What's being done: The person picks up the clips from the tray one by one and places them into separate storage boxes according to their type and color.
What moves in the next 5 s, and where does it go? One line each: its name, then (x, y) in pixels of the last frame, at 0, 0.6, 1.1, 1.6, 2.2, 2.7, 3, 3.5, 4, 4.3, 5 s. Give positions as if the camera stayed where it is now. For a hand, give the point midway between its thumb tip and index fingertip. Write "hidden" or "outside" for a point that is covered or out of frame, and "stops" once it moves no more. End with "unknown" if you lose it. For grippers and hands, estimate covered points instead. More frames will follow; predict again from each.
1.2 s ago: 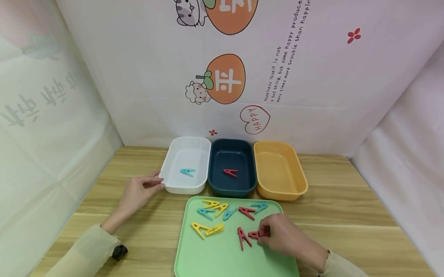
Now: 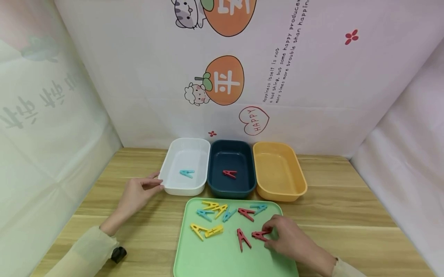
red clothespin: (261, 235) (261, 235) (264, 233) (264, 231) (263, 229) (263, 225) (263, 222) (266, 217) (265, 209) (263, 203) (259, 183)
right hand: (267, 240) (271, 241) (273, 238) (273, 234) (271, 232) (271, 228) (272, 225) (275, 220) (275, 211) (273, 204) (268, 184)

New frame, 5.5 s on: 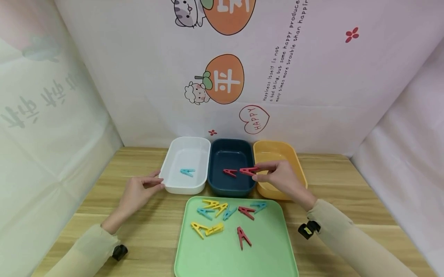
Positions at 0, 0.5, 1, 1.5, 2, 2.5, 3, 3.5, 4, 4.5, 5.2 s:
red clothespin: (248, 171) (237, 167) (230, 167) (226, 169) (225, 170) (224, 171) (224, 175) stops
right hand: (258, 172) (246, 167) (238, 167) (234, 169) (232, 170) (231, 171) (232, 170) (236, 169) (241, 179) (247, 193) (256, 204)

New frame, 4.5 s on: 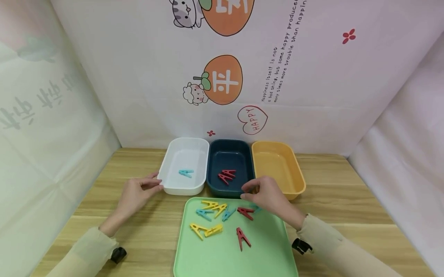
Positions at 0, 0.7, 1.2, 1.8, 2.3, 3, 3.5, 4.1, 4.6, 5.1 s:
light blue clothespin: (255, 207) (255, 207) (255, 207) (259, 206) (259, 206) (257, 221) stops
right hand: (246, 194) (255, 205) (260, 208) (258, 207) (258, 208) (259, 215) (264, 221) (267, 222) (264, 225) (264, 225)

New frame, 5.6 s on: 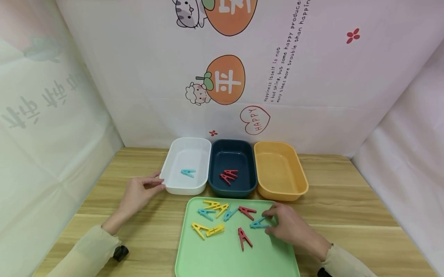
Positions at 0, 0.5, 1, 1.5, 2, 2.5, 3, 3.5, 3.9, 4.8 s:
right hand: (267, 225) (268, 226) (268, 226) (268, 225) (267, 227) (268, 228) (268, 229) (268, 226) (268, 225) (273, 216)

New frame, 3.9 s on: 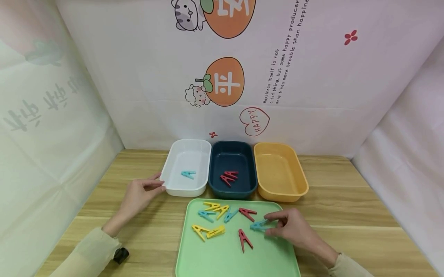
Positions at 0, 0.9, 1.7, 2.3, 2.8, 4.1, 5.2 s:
light blue clothespin: (259, 226) (262, 217) (263, 210) (261, 212) (256, 200) (210, 161) (186, 160)
right hand: (268, 226) (273, 217) (273, 213) (273, 213) (267, 201) (220, 161) (194, 158)

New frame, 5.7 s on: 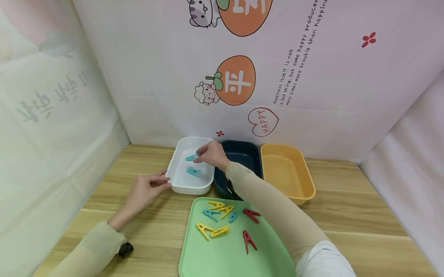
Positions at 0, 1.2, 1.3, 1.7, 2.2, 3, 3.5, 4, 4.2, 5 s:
right hand: (199, 157) (200, 157) (201, 157) (211, 168) (233, 186) (260, 213) (265, 221) stops

